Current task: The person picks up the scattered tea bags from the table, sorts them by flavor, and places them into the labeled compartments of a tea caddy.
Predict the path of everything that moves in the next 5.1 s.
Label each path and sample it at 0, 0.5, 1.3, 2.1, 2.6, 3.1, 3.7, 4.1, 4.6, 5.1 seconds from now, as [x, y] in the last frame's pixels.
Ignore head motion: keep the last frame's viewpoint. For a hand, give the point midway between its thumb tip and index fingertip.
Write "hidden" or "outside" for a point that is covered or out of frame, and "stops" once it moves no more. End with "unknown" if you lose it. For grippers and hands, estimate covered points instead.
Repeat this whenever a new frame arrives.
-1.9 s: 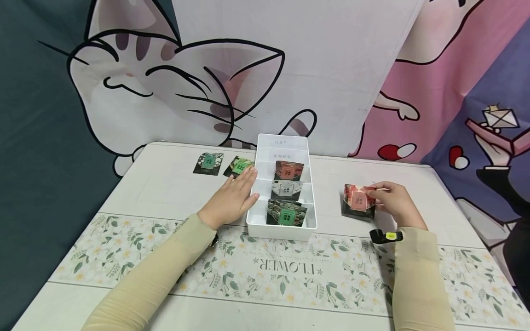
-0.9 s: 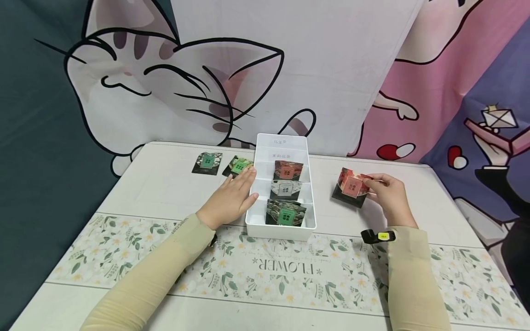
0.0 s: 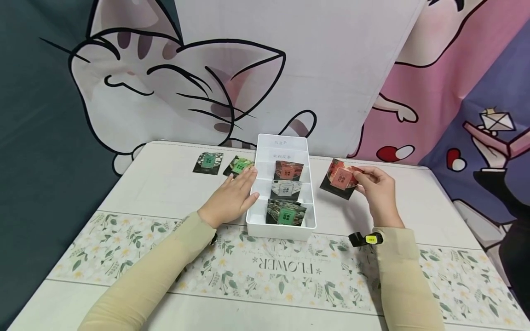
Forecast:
red and black tea bag: [340, 179] [337, 169] [320, 159] [306, 158] [299, 161] [296, 165] [295, 169] [292, 170] [290, 172] [288, 172]
right hand: [356, 171] [354, 161] [334, 148] [318, 147] [310, 149] [308, 155] [306, 162] [303, 165] [299, 167] [299, 169]

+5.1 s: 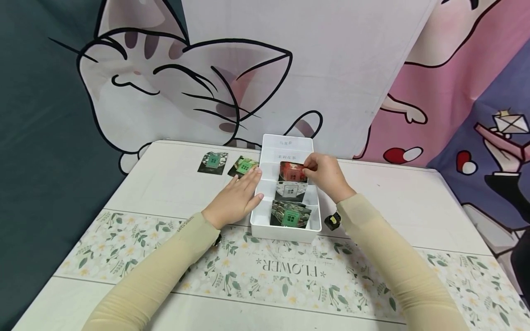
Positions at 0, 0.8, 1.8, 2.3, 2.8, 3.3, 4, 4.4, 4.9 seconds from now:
left hand: [260, 183] [260, 183] [261, 183] [260, 184] [262, 184] [265, 186] [230, 151] [208, 137] [202, 145]
right hand: [304, 170] [311, 165] [318, 176] [311, 188] stops

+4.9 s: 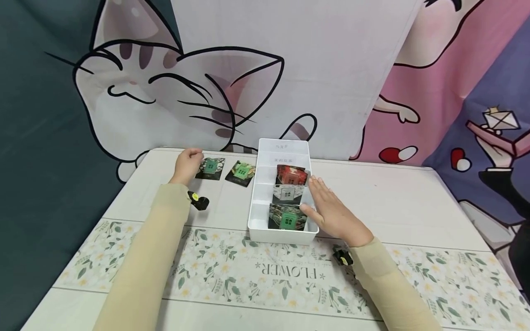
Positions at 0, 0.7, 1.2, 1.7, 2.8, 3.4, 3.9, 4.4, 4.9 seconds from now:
dark green tea bag: [210, 168] [212, 168] [214, 168] [212, 167] [213, 166] [216, 163] [225, 156] [236, 150] [242, 147]
left hand: [198, 151] [202, 159] [207, 162] [202, 161] [205, 164] [206, 154] [213, 148] [223, 142] [230, 137]

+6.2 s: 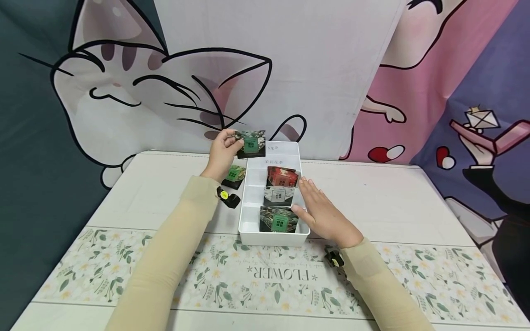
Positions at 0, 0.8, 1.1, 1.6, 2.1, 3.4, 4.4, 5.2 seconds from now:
dark green tea bag: [251, 144] [259, 148] [260, 148] [263, 149] [263, 154] [263, 162] hidden [265, 161]
left hand: [239, 135] [248, 141] [249, 141] [251, 143] [252, 144] [254, 152] [252, 164] [254, 157]

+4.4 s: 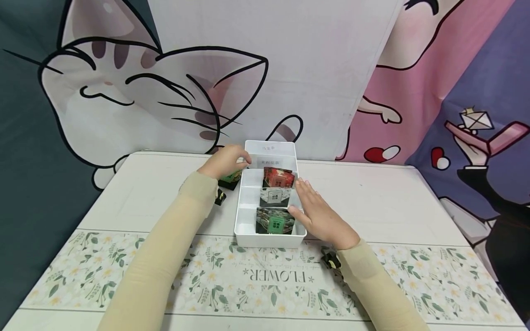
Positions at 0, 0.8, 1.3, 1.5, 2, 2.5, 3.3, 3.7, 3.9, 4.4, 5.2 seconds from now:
left hand: [248, 165] [250, 158] [247, 153] [246, 152] [236, 148] [222, 156] [224, 165] [226, 168] [226, 167] [223, 166] [221, 162]

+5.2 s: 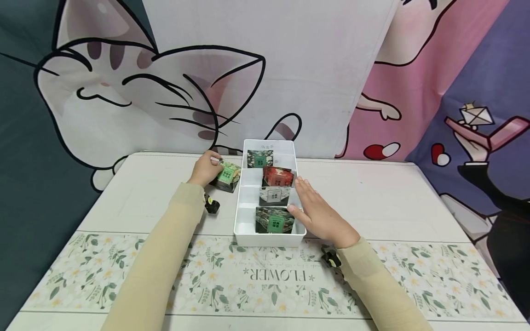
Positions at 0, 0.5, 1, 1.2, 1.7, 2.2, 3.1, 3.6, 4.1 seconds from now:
light green tea bag: [227, 176] [226, 174] [226, 172] [225, 170] [226, 163] [226, 155] [231, 140] [239, 132] [243, 131]
left hand: [219, 162] [219, 159] [218, 157] [218, 156] [216, 152] [216, 144] [217, 131] [224, 129] [226, 130]

